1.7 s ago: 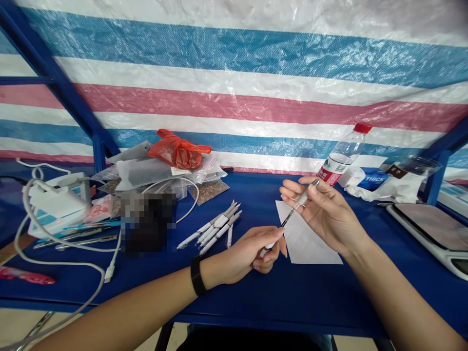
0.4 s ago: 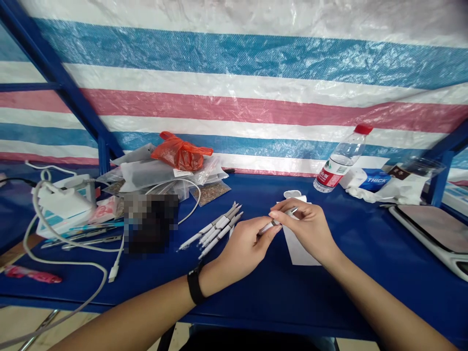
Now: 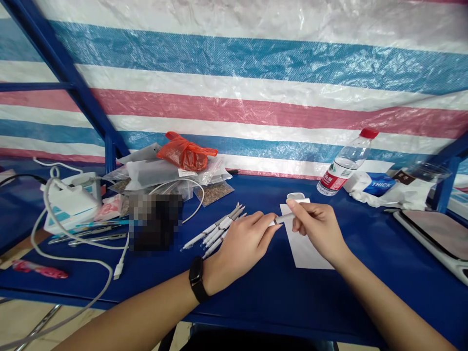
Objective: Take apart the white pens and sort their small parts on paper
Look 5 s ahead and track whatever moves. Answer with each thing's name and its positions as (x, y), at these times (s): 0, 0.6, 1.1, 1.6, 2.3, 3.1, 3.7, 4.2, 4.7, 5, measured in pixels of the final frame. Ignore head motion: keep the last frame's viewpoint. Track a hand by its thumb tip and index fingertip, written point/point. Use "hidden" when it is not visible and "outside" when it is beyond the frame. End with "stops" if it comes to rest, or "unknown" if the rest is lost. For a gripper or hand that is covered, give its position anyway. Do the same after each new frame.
bunch of white pens: (219, 228) (219, 228) (219, 228) (224, 229) (244, 208) (256, 217) (283, 240) (293, 242) (284, 239) (286, 237)
white pen with grey grip: (278, 221) (275, 213) (276, 218) (226, 212) hidden hidden hidden hidden hidden hidden
left hand: (274, 223)/(275, 222) (268, 219)/(274, 211) (257, 219)/(268, 214) (233, 213)/(216, 224) (250, 216)/(248, 218) (280, 217)/(271, 220) (295, 252)/(293, 236) unknown
right hand: (283, 201)/(291, 223) (279, 211)/(282, 213) (278, 201)/(298, 232) (288, 193)/(294, 217) (269, 212)/(276, 226) (248, 253)/(256, 239) (259, 242)/(251, 225) (256, 254)/(262, 252) (260, 248)/(251, 228) (260, 238)/(251, 237)

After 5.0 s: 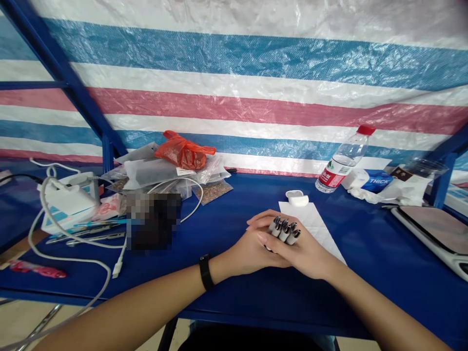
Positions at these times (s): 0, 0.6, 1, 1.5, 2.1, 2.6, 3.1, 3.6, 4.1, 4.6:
bunch of white pens: (284, 232) (283, 233) (268, 223) (255, 214) (239, 208) (239, 208) (227, 206) (229, 215) stops
white pen barrel: hidden hidden hidden (277, 220) (300, 220) (282, 218) (271, 215) stops
grey pen grip: hidden hidden hidden (299, 194) (310, 188) (303, 190) (298, 194) (288, 202) (285, 203) (283, 203)
left hand: (295, 263)/(297, 233) (294, 261)/(290, 271) (294, 238)/(286, 249) (275, 213)/(271, 223) (244, 214)/(231, 200) (247, 217)/(231, 195) (252, 208)/(246, 190) (276, 214)/(271, 233) (280, 216)/(272, 225) (279, 218)/(270, 225)
right hand: (258, 235)/(249, 233) (257, 238)/(246, 237) (267, 215)/(266, 220) (290, 189)/(285, 204) (303, 180)/(297, 198) (291, 185)/(287, 194) (283, 192)/(284, 200) (277, 207)/(273, 207) (277, 204)/(275, 192) (277, 205)/(272, 189)

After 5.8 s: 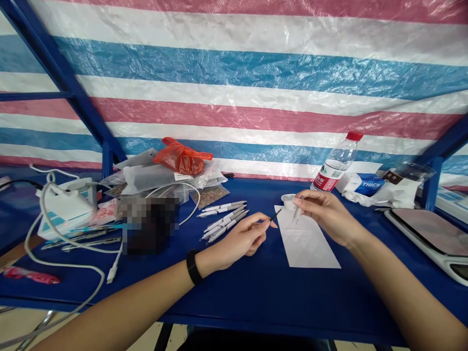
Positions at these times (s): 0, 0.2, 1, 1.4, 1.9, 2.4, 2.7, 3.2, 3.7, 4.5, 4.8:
white pen barrel: (257, 228) (258, 227) (259, 243) (254, 242) (253, 220) (247, 237) (252, 240) (257, 238) (253, 234) (272, 233) (272, 233)
grey pen grip: (298, 212) (304, 219) (267, 236) (265, 232) hidden hidden hidden (272, 242) (278, 237) stops
black ink refill: (275, 215) (275, 217) (266, 209) (269, 210) (295, 210) (283, 254) stops
left hand: (274, 221)/(274, 231) (274, 222)/(275, 231) (272, 219)/(266, 224) (274, 223)/(269, 219) (263, 222)/(263, 219) (261, 221)/(260, 219) (267, 224)/(265, 217) (275, 233)/(273, 225) (264, 214)/(259, 218) (232, 221)/(230, 221) (231, 226)/(233, 228)
right hand: (290, 202)/(292, 207) (288, 213)/(299, 219) (260, 224)/(271, 223) (261, 227)/(267, 215) (289, 193)/(291, 202) (268, 212)/(271, 216) (257, 224)/(264, 222) (261, 229)/(265, 226) (263, 228)/(268, 228) (288, 197)/(293, 207) (288, 196)/(295, 208)

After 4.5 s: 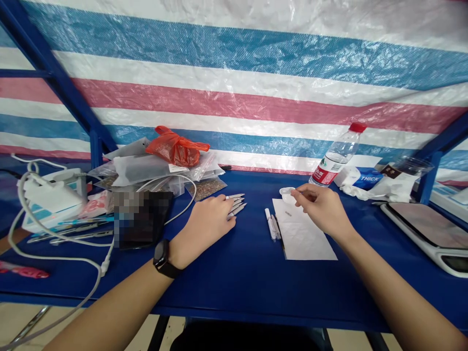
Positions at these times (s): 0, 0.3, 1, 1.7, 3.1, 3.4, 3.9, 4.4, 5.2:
white pen barrel: (228, 214) (233, 219) (269, 218) (266, 219) (260, 233) (256, 226) (245, 213) (258, 212) (251, 210)
grey pen grip: (239, 209) (244, 213) (282, 205) (279, 208) (314, 186) (302, 192) (271, 210) (266, 226) (266, 226)
black ink refill: hidden hidden hidden hidden (282, 214) (272, 211) (259, 196) (267, 196) (261, 196)
small metal spring: hidden hidden hidden hidden (309, 197) (324, 207) (355, 226) (370, 220) (292, 214)
left hand: (230, 214)/(228, 214) (229, 219)/(231, 221) (277, 217)/(264, 227) (274, 216)/(262, 226) (271, 224)/(273, 237) (269, 217)/(267, 227) (253, 202)/(253, 213) (257, 204)/(259, 212) (255, 205)/(257, 212)
right hand: (289, 190)/(293, 200) (288, 189)/(295, 202) (276, 206)/(277, 211) (279, 208)/(276, 190) (298, 203)/(298, 175) (303, 184)/(305, 173) (259, 206)/(263, 198) (380, 222)/(363, 211) (296, 217)/(292, 220)

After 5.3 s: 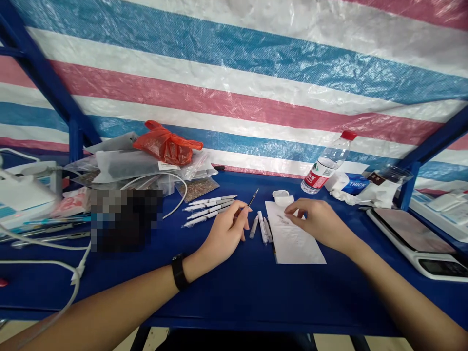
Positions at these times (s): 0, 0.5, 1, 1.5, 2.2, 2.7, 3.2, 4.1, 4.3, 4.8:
white pen barrel: (242, 214) (243, 217) (236, 233) (253, 239) stops
black ink refill: (253, 198) (256, 200) (272, 206) (257, 240) stops
white pen barrel: hidden hidden hidden hidden (232, 213) (256, 220) (255, 215) (254, 215) (251, 222) (249, 225)
grey pen grip: hidden hidden hidden hidden (244, 206) (270, 206) (268, 201) (268, 204) (269, 203) (299, 182)
black ink refill: hidden hidden hidden hidden hidden hidden hidden hidden (258, 214) (267, 207)
left hand: (249, 208)/(250, 216) (255, 210)/(253, 218) (247, 207)/(245, 214) (244, 205)/(247, 210) (231, 215)/(232, 219) (260, 211)/(252, 228) (261, 212)/(256, 229) (261, 213)/(255, 229) (258, 212)/(260, 228) (258, 213)/(258, 227)
right hand: (285, 213)/(283, 217) (263, 192)/(264, 204) (267, 189)/(273, 202) (278, 190)/(279, 201) (264, 195)/(277, 217) (266, 198)/(273, 218) (264, 202)/(261, 197) (259, 211)/(262, 202) (266, 209)/(263, 182) (294, 181)/(296, 170)

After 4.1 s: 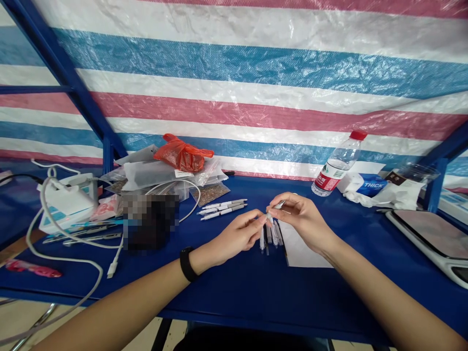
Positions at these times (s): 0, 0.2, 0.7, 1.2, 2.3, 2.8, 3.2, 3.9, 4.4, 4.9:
white pen barrel: (263, 217) (260, 224) (259, 227) (258, 223) (250, 216) (245, 214) (239, 210) (242, 212) (242, 212) (250, 218)
grey pen grip: (276, 207) (277, 206) (306, 184) (296, 197) (302, 199) (274, 207) (256, 225) stops
black ink refill: hidden (267, 216) (276, 210) (272, 210) (266, 200) (262, 199) (251, 196) (256, 197) (257, 197) (267, 202)
left hand: (270, 215)/(264, 231) (267, 214)/(270, 230) (267, 215)/(268, 229) (264, 212)/(263, 226) (255, 208)/(259, 218) (251, 207)/(252, 212) (245, 205)/(245, 210) (248, 208)/(249, 213) (248, 208)/(249, 214) (259, 213)/(256, 219)
right hand: (268, 213)/(270, 205) (274, 211)/(271, 186) (301, 183)/(303, 173) (287, 193)/(292, 190) (285, 199)/(297, 205) (260, 203)/(275, 211) (261, 201)/(267, 206) (287, 238)/(289, 239) (292, 224)/(297, 227) (270, 198)/(273, 208)

